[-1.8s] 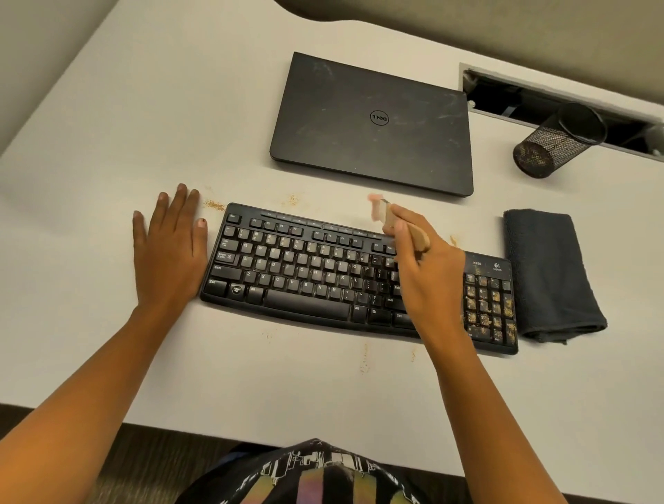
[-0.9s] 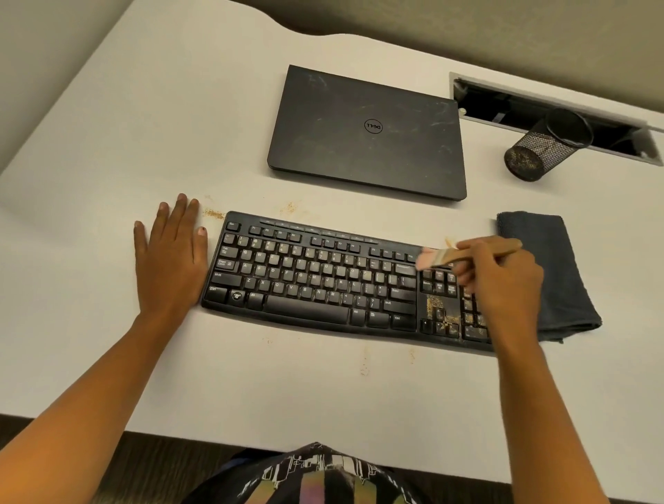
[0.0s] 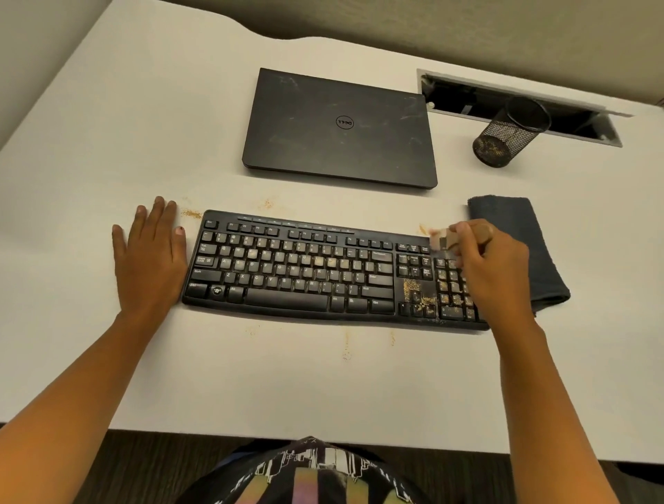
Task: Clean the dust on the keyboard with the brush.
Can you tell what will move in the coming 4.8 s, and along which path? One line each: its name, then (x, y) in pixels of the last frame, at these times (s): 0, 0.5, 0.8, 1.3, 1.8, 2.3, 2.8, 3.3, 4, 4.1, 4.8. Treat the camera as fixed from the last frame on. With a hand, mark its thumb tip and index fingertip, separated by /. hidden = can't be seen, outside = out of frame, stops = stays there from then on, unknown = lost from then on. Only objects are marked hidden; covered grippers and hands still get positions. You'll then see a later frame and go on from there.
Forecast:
small wooden-handled brush: (458, 237) (466, 280) (474, 295) (433, 332) (435, 352) (432, 267) (428, 281) (472, 251) (462, 307) (465, 293) (453, 284)
right hand: (468, 225)/(457, 253) (472, 258)/(459, 290) (479, 287)/(464, 310) (438, 330)/(424, 336) (435, 343)/(422, 347) (443, 252)/(434, 265) (446, 268)/(432, 279) (482, 242)/(464, 243) (471, 278)/(462, 306) (471, 279)/(461, 307) (459, 280)/(440, 297)

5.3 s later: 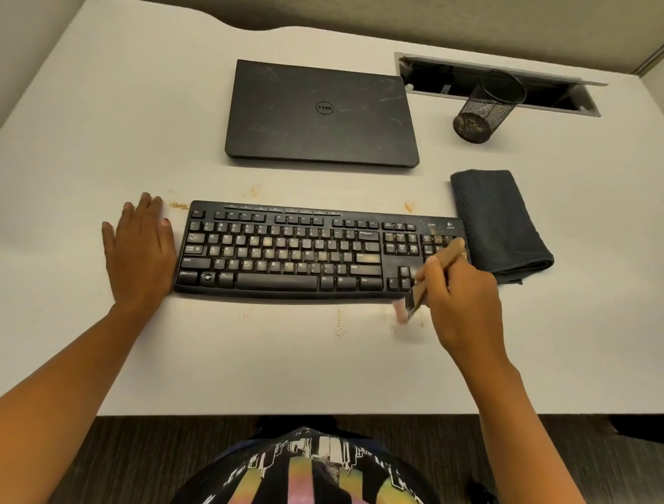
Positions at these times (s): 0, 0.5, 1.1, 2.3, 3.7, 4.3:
small wooden-handled brush: (428, 281) (441, 278) (435, 262) (429, 272) (447, 242) (477, 304)
right hand: (432, 255)/(422, 288) (448, 272)/(432, 281) (442, 246)/(447, 281) (433, 269)/(424, 265) (456, 238)/(442, 256) (477, 296)/(456, 304)

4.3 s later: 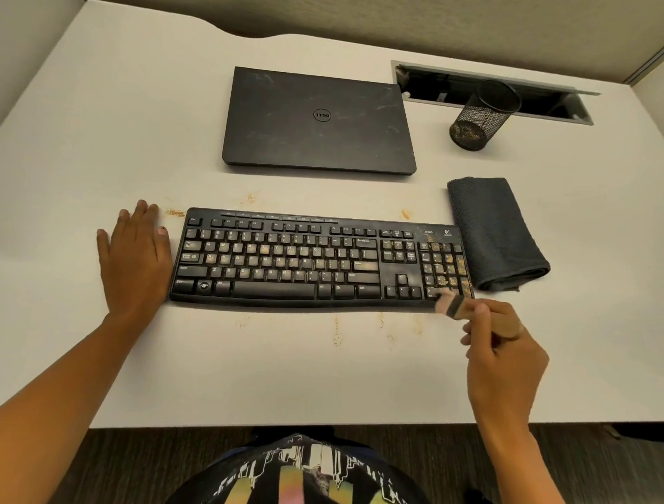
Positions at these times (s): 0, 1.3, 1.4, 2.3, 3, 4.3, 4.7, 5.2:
small wooden-handled brush: (474, 313) (344, 319) (312, 315) (217, 309) (201, 241) (351, 303) (448, 220) (467, 279)
right hand: (475, 305)/(454, 313) (347, 312)/(333, 319) (307, 310)/(297, 313) (220, 302)/(213, 303) (214, 248)/(208, 239) (354, 274)/(351, 306) (447, 216)/(436, 214) (472, 278)/(460, 279)

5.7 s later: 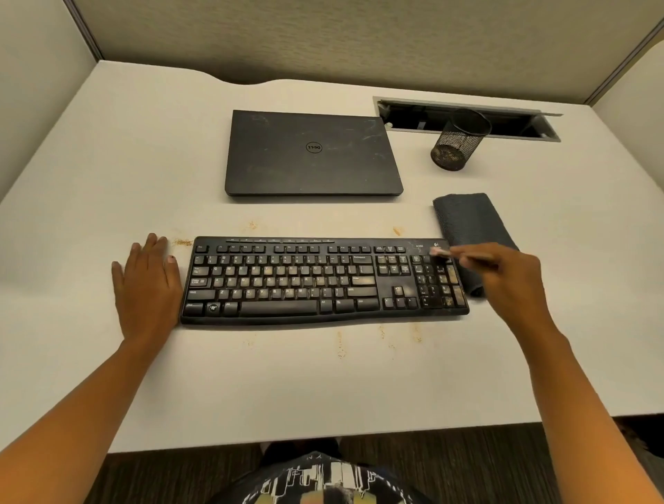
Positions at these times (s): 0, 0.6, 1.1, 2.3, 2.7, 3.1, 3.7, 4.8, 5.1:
small wooden-handled brush: (462, 256) (470, 235) (491, 273) (502, 290) (498, 314) (484, 294) (437, 264) (246, 204) (262, 193)
black keyboard: (324, 280) (324, 280) (324, 280) (324, 280) (324, 280) (321, 276) (309, 270) (311, 265) (311, 265)
left hand: (163, 261)/(156, 241) (164, 261)/(158, 242) (163, 262)/(158, 243) (162, 263)/(158, 243) (161, 262)/(158, 244) (155, 261)/(159, 244) (169, 262)/(162, 239) (166, 253)/(171, 226) (166, 254)/(169, 227)
right hand: (464, 262)/(451, 246) (475, 239)/(464, 233) (491, 257)/(485, 262) (513, 283)/(502, 298) (507, 304)/(492, 320) (491, 283)/(480, 301) (436, 251)/(425, 269) (249, 194)/(248, 212) (256, 182)/(252, 199)

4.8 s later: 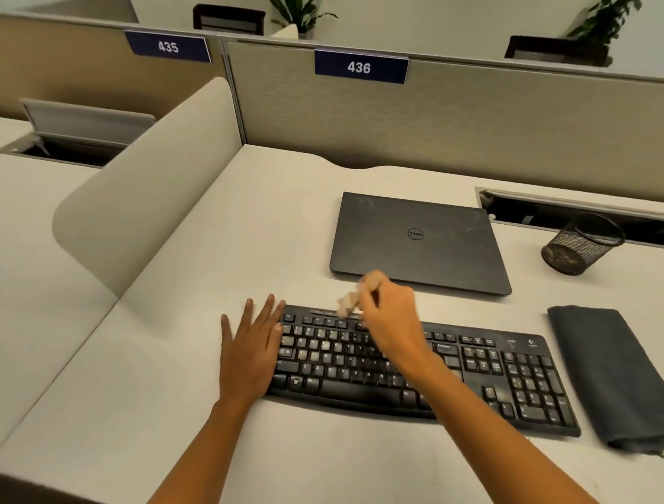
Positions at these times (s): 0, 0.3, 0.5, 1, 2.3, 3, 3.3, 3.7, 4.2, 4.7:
small wooden-handled brush: (359, 294) (377, 287) (307, 290) (435, 305) (468, 304) (442, 308) (517, 321) (524, 310) (544, 329) (564, 320)
right hand: (363, 285)/(360, 303) (372, 276)/(366, 291) (317, 276)/(312, 292) (444, 287)/(436, 305) (474, 288)/(469, 304) (452, 296)/(444, 303) (539, 310)/(526, 315) (538, 303)/(527, 309) (562, 318)/(549, 325) (588, 313)/(569, 320)

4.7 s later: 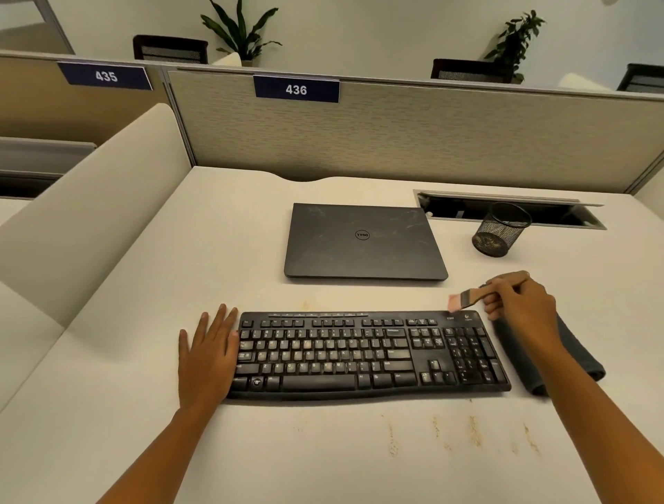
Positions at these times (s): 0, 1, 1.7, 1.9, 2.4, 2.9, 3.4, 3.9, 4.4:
small wooden-handled brush: (486, 291) (517, 316) (514, 319) (525, 312) (510, 309) (323, 290) (230, 303) (324, 305) (411, 310)
left hand: (233, 333)/(229, 307) (231, 333)/(230, 307) (232, 333)/(230, 307) (231, 333)/(230, 307) (223, 337)/(220, 309) (222, 338)/(217, 311) (222, 336)/(213, 309) (220, 338)/(211, 311) (219, 341)/(212, 313)
right hand: (501, 282)/(490, 291) (539, 304)/(521, 312) (542, 308)/(519, 319) (546, 302)/(523, 314) (527, 292)/(515, 310) (329, 279)/(324, 290) (234, 292)/(236, 297) (324, 293)/(322, 297) (420, 302)/(418, 311)

